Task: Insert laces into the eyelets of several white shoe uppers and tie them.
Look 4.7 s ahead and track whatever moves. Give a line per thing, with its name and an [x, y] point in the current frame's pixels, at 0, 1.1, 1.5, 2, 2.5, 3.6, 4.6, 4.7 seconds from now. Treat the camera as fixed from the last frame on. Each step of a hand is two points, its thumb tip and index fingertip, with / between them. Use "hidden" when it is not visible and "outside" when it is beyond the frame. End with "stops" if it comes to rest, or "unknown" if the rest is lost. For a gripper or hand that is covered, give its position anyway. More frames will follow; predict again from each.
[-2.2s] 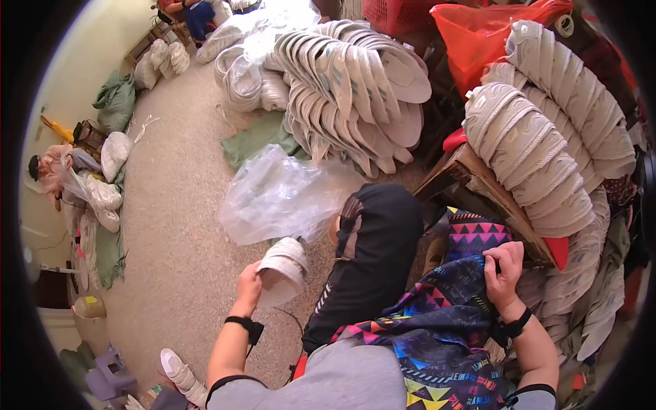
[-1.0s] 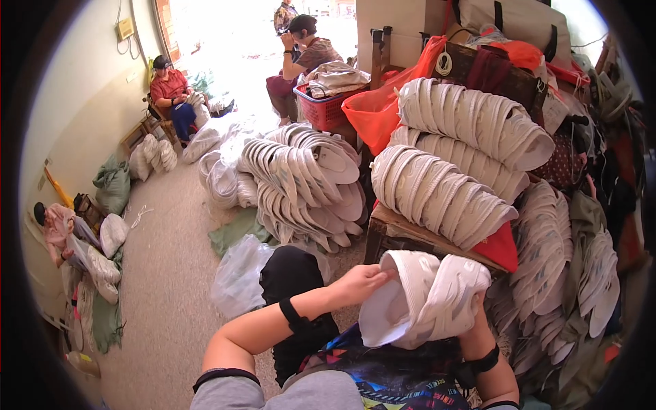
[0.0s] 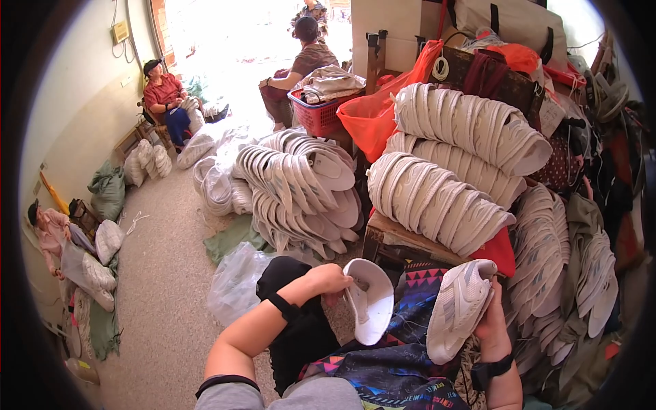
white shoe upper: [460, 309] [458, 310] [457, 310] [447, 305] [437, 304] [430, 302] stops
left hand: [350, 281]/[338, 294] [359, 290]/[341, 303] [356, 288]/[341, 300] [373, 283]/[369, 287] [440, 289]/[440, 253] [429, 273]/[424, 256] [411, 276]/[414, 259] [411, 276]/[415, 259]

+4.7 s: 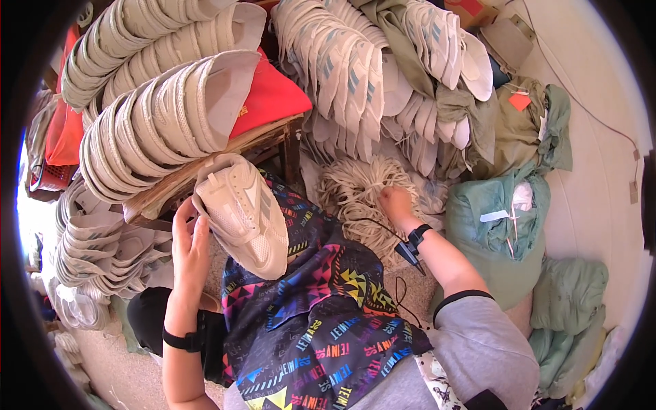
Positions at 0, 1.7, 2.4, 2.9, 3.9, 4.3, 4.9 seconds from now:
white shoelace: hidden [266, 250] [254, 230] [254, 233] [256, 223] [254, 224] [251, 226]
left hand: [203, 218]/[192, 196] [270, 257]/[272, 253] [241, 248]/[241, 233] [246, 241]/[214, 216] [252, 242]/[241, 216] unknown
right hand: [380, 197]/[383, 195] [272, 248]/[249, 242] [269, 222]/[273, 215] [241, 195]/[241, 188] [267, 213]/[274, 205] [264, 216]/[266, 208] [260, 216]/[264, 208]

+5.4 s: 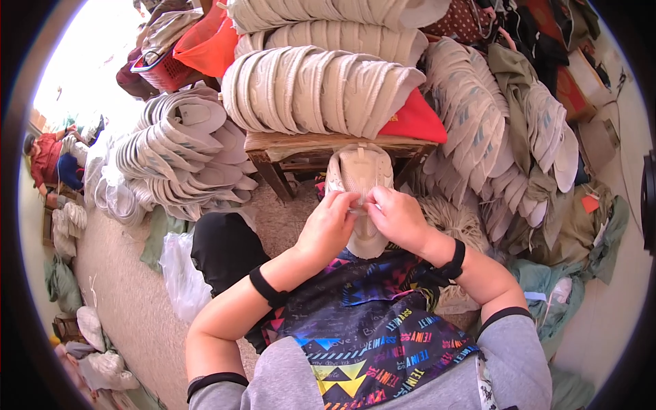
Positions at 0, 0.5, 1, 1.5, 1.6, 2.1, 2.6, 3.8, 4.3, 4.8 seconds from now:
white shoelace: [360, 207] [374, 215] [271, 218] [298, 226] [299, 227] [306, 226] [325, 222] [368, 213] stops
left hand: [354, 217]/[357, 198] [348, 223]/[349, 214] [134, 231]/[130, 226] [129, 250]/[125, 249] [130, 249]/[126, 249] [113, 270]/[112, 268] [127, 202]/[127, 190] [349, 214]/[349, 225] [351, 216]/[350, 222] [346, 224]/[343, 217]
right hand: [368, 206]/[373, 203] [379, 216]/[386, 209] [405, 220]/[408, 222] [466, 214]/[462, 213] [476, 205]/[472, 198] [560, 220]/[557, 215] [520, 224]/[517, 218] [382, 213]/[388, 229] [375, 215]/[389, 216] [381, 221]/[389, 219]

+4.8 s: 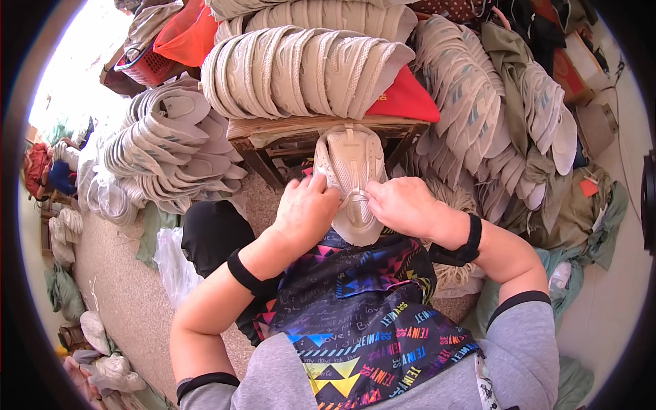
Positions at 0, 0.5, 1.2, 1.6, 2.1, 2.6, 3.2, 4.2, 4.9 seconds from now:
white shoelace: [353, 194] [344, 190] [343, 187] [345, 190] [363, 189] [365, 192] [361, 179] [343, 160] [345, 150]
left hand: [334, 206]/[330, 199] [327, 206]/[334, 189] [332, 195]/[329, 187] [334, 189]/[331, 184] [354, 181]/[351, 171] [355, 190]/[366, 184] [363, 184]/[356, 176] [338, 156]/[341, 148] [317, 149]/[332, 143]
right hand: [371, 201]/[379, 199] [353, 188]/[356, 181] [356, 180]/[361, 172] [355, 179]/[360, 169] [384, 198]/[375, 178] [376, 201]/[378, 184] [372, 195]/[379, 181] [347, 157]/[345, 165] [358, 112]/[362, 118]

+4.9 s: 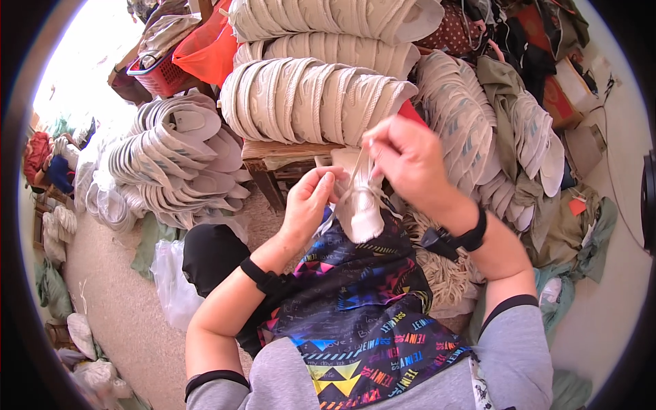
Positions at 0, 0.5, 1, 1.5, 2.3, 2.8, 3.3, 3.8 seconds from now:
white shoelace: [357, 176] [371, 172] [338, 220] [363, 202] [344, 150] [350, 139] [313, 148] [340, 111]
left hand: [330, 174]/[342, 169] [353, 187]/[368, 201] [275, 143]/[301, 144] [315, 113]/[336, 114] [329, 150]/[334, 142] [341, 167]/[335, 148] [365, 231]/[342, 181] [364, 226]/[367, 215]
right hand: [373, 143]/[376, 149] [386, 118]/[380, 114] [357, 209]/[348, 212] [392, 81]/[369, 91] [351, 116]/[334, 114] [349, 104]/[341, 106] [216, 50]/[213, 70] unknown

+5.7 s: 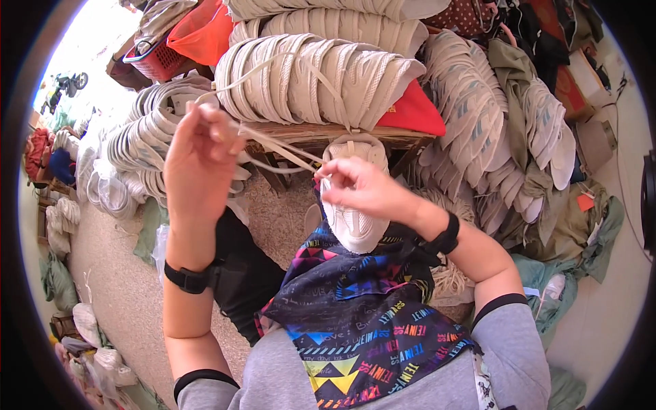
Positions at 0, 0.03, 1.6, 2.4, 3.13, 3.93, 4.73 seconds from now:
white shoelace: [282, 150] [279, 150] [339, 190] [357, 195] [348, 125] [342, 123] [365, 193]
left hand: [192, 105]/[212, 119] [184, 112]/[203, 125] [322, 188]/[324, 192] [342, 188]/[338, 183] outside/[353, 31] [225, 67]/[254, 66] [123, 185]/[125, 177]
right hand: [329, 199]/[322, 178] [332, 190]/[325, 171] [366, 202]/[367, 183] [390, 209]/[390, 193] [372, 202]/[373, 185] [394, 140]/[373, 121] [579, 147]/[576, 144]

